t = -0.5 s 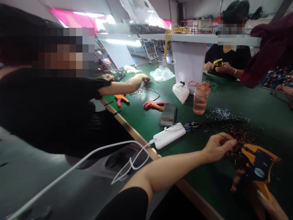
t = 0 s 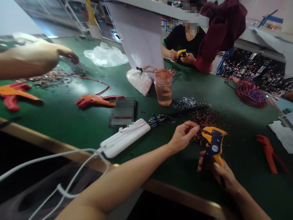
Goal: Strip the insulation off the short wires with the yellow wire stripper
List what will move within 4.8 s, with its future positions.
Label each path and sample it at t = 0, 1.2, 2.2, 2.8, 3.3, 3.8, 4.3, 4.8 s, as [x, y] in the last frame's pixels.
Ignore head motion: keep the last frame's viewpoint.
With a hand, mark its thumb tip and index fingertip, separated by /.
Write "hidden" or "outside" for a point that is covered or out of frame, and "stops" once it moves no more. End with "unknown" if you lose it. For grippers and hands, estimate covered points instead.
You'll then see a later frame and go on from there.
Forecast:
yellow and dark blue wire stripper: [215, 145] [224, 144] [217, 144] [218, 144] [219, 143] [217, 146] [222, 147] [221, 146]
short black wire: [187, 125] [187, 124] [188, 137] [188, 138] [189, 125] stops
left hand: [202, 127]/[198, 130] [201, 127]/[199, 131] [208, 143]/[208, 145] [209, 145]/[210, 147] [200, 126]/[199, 131] [201, 128]/[199, 132] [202, 130]/[200, 134] [201, 131]/[200, 133]
right hand: [215, 164]/[201, 155] [220, 158]/[210, 151] [210, 159]/[202, 160] [211, 155]/[209, 161] [220, 160]/[207, 157] [216, 164]/[205, 163] [216, 161]/[211, 168] unknown

